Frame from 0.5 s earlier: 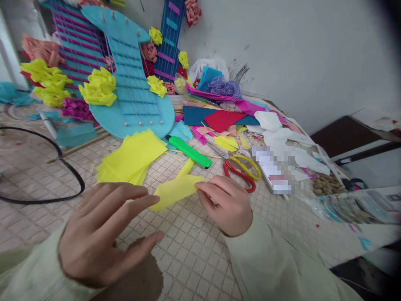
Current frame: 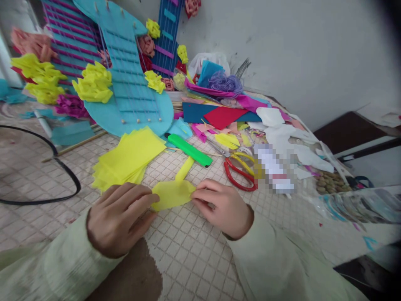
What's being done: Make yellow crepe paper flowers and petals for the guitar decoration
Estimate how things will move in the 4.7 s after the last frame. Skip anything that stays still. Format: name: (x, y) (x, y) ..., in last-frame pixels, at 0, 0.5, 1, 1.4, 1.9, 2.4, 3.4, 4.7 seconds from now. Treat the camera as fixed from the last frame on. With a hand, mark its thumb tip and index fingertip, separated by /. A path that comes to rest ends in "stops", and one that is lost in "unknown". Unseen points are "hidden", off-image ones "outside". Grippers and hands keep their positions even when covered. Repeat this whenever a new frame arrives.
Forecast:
left hand: (153, 209)/(158, 203) (153, 212)/(155, 212) (154, 210)/(152, 213) (154, 209)/(151, 213) (155, 207)/(151, 213) (155, 207)/(149, 213) (154, 207)/(146, 209) (148, 207)/(139, 215)
right hand: (194, 199)/(189, 201) (191, 203)/(188, 205) (191, 201)/(191, 204) (192, 202)/(194, 203) (192, 200)/(193, 203) (190, 199)/(194, 203) (191, 200)/(193, 201) (198, 198)/(193, 212)

